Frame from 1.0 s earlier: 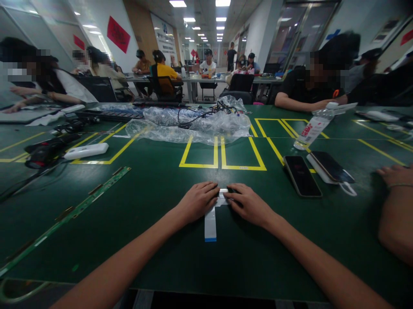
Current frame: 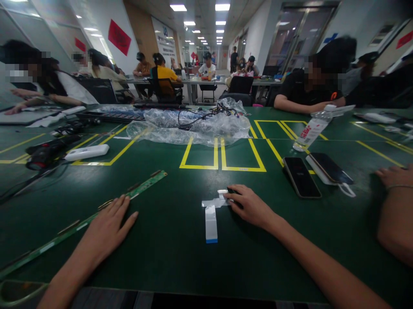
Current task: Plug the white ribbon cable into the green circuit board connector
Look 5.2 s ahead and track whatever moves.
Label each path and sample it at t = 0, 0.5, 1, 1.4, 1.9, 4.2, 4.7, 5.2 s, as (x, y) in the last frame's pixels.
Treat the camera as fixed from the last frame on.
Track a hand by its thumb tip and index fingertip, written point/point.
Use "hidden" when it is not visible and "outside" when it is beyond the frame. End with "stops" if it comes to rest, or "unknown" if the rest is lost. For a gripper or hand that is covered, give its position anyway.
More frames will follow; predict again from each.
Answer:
white ribbon cable with blue tip: (211, 216) (213, 220) (214, 220) (214, 220) (212, 219) (120, 216) (196, 219) (210, 218)
long green circuit board: (97, 216) (197, 189) (196, 189) (195, 189) (192, 188) (88, 204) stops
left hand: (136, 214)/(131, 197) (219, 200)/(222, 189) (218, 193)/(221, 191) (218, 194)/(221, 192) (217, 194)/(220, 194) (124, 200)/(120, 189) (205, 202)/(206, 188) (218, 200)/(220, 188)

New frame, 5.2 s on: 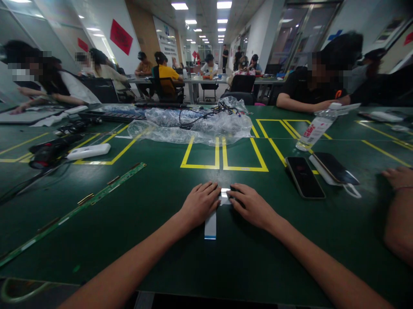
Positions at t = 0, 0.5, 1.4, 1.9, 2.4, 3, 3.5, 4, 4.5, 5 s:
white ribbon cable with blue tip: (212, 219) (211, 219) (211, 216) (211, 214) (213, 216) (214, 216) (212, 216) (213, 216) (208, 219) (137, 217)
long green circuit board: (91, 202) (91, 202) (91, 204) (173, 190) (193, 187) (192, 188) (188, 188) (190, 188) (188, 189) (110, 205)
left hand: (220, 201)/(222, 188) (218, 201)/(221, 188) (108, 205)/(109, 197) (192, 206)/(192, 188) (217, 193)/(220, 189) (217, 191)/(218, 191) (216, 191)/(217, 191) (216, 193)/(218, 191) (214, 196)/(214, 192) (139, 202)/(136, 191)

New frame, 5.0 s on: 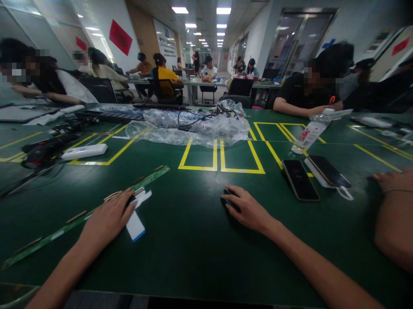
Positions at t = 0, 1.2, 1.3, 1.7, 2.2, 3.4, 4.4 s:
white ribbon cable with blue tip: (133, 219) (173, 219) (192, 222) (210, 222) (207, 218) (207, 219) (207, 222)
long green circuit board: (106, 206) (82, 207) (82, 207) (82, 207) (82, 207) (176, 194) (187, 191)
left hand: (135, 203)/(133, 193) (177, 205)/(179, 188) (198, 208)/(201, 190) (216, 209)/(218, 191) (203, 203)/(204, 185) (193, 207)/(198, 194) (211, 195)/(215, 194)

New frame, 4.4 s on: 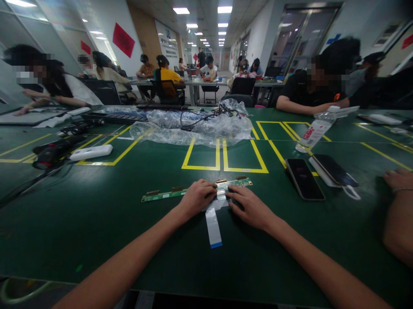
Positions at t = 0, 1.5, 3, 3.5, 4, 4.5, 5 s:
white ribbon cable with blue tip: (212, 221) (211, 223) (122, 209) (199, 220) (213, 220) stops
long green circuit board: (192, 190) (197, 190) (90, 205) stops
left hand: (215, 194)/(219, 193) (217, 201)/(220, 195) (115, 200)/(109, 190) (204, 206)/(210, 190) (218, 206)/(223, 191) (218, 206)/(222, 191) (213, 200)/(215, 188)

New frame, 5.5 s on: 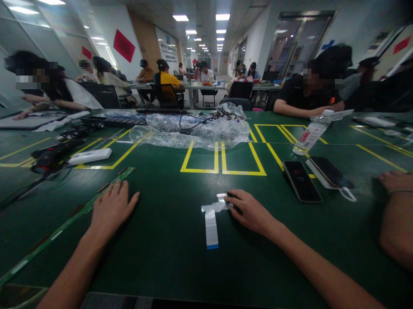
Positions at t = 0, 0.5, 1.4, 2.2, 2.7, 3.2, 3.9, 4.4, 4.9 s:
white ribbon cable with blue tip: (210, 221) (211, 223) (211, 223) (207, 220) (206, 221) (191, 232) (124, 219) (136, 221) (210, 225)
long green circuit board: (87, 208) (134, 213) (192, 191) (189, 192) (189, 190) (177, 199) (96, 213) stops
left hand: (138, 193)/(126, 182) (170, 222)/(167, 201) (214, 198)/(217, 195) (213, 195)/(214, 197) (215, 197)/(219, 194) (196, 210)/(202, 197) (120, 206)/(117, 196) (138, 207)/(135, 198) (217, 207)/(219, 196)

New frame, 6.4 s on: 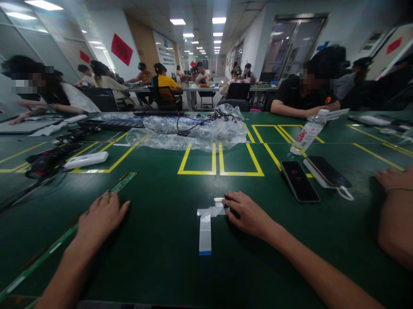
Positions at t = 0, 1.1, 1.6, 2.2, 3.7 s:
white ribbon cable with blue tip: (205, 226) (205, 233) (200, 228) (200, 228) (111, 225)
long green circuit board: (87, 218) (185, 196) (181, 197) (179, 199) (74, 222)
left hand: (130, 199)/(120, 195) (209, 204)/(214, 198) (207, 200)/(209, 201) (206, 200)/(208, 202) (107, 212)/(96, 204)
right hand: (227, 213)/(221, 201) (223, 218)/(216, 204) (221, 219)/(214, 201) (220, 217)/(213, 200) (224, 213)/(216, 201)

